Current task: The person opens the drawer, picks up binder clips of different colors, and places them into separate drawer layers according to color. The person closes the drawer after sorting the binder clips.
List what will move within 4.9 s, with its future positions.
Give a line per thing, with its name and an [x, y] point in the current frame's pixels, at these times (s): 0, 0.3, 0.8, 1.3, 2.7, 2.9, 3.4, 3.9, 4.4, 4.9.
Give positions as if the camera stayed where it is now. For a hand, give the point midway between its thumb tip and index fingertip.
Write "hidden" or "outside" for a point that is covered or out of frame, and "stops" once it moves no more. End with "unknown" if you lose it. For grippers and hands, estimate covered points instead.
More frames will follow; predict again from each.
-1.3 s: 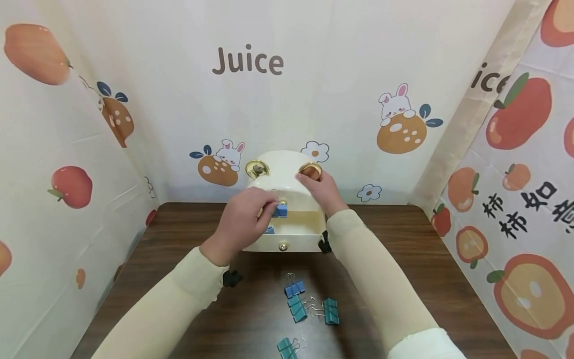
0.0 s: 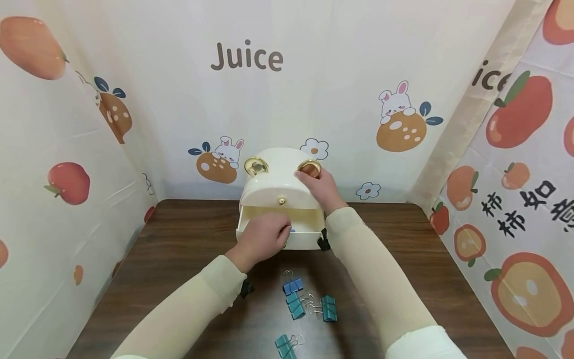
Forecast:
blue binder clip: [292, 286] [292, 286] [292, 286] [292, 286] [292, 286] [294, 285] [293, 283] [293, 276] [303, 275] [300, 256]
left hand: [290, 231] [288, 233] [290, 233] [299, 249] [293, 273] [292, 278] [291, 277] [290, 272] [299, 274] [296, 258]

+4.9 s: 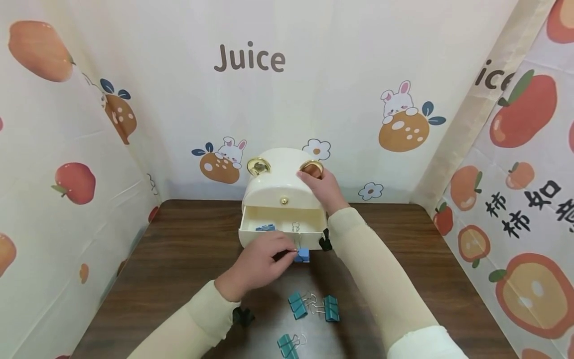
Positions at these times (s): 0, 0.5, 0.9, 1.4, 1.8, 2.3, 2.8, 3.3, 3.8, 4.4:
blue binder clip: [301, 255] [306, 230] [313, 215] [317, 226] [314, 225] [310, 227] [311, 229] [310, 228] [304, 226] [304, 226]
left hand: [297, 257] [303, 235] [310, 222] [309, 228] [305, 225] [301, 226] [302, 227] [309, 225] [300, 221] [284, 237]

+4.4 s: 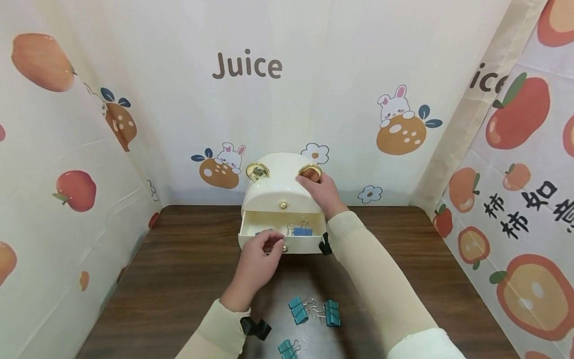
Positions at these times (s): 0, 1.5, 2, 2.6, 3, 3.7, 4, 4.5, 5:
cream middle drawer with gold knob: [284, 243] [284, 243] [284, 236] [284, 225] stops
left hand: [284, 241] [289, 250] [288, 243] [288, 231] [288, 228] [285, 229] [282, 231] [267, 197] [248, 167]
right hand: [300, 175] [301, 175] [301, 175] [301, 175] [300, 175] [302, 174] [313, 172] [321, 184] [293, 208]

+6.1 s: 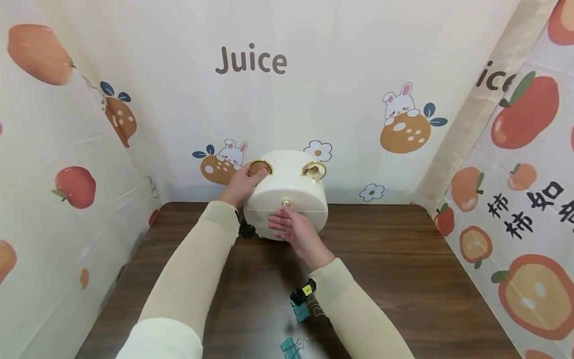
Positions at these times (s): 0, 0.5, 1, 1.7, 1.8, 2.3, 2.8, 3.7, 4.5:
cream arched top drawer with gold knob: [286, 201] [286, 201] [286, 201] [286, 201] [286, 201] [285, 206] [286, 211] [287, 219] [286, 219]
right hand: [278, 210] [277, 205] [277, 204] [281, 205] [281, 206] [281, 214] [282, 221] [283, 233] [303, 258]

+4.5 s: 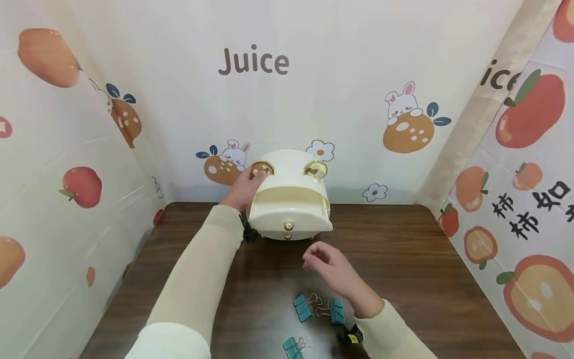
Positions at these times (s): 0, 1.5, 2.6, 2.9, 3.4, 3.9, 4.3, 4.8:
teal binder clip: [336, 310] [335, 308] [334, 298] [334, 295] [343, 278] [331, 248] [307, 214] [289, 193]
right hand: [305, 258] [329, 305] [331, 301] [333, 296] [342, 279] [331, 250] [305, 215] [284, 190]

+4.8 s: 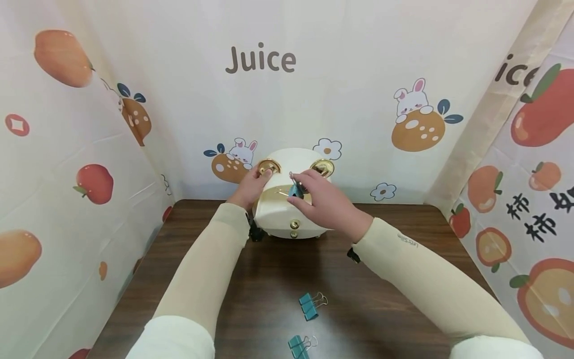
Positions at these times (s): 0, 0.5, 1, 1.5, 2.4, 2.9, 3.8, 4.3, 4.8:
teal binder clip: [295, 191] [289, 197] hidden hidden [281, 206] stops
right hand: [290, 189] [282, 200] [283, 208] [283, 206] [274, 212] [297, 250] [319, 300] [312, 330] [304, 346]

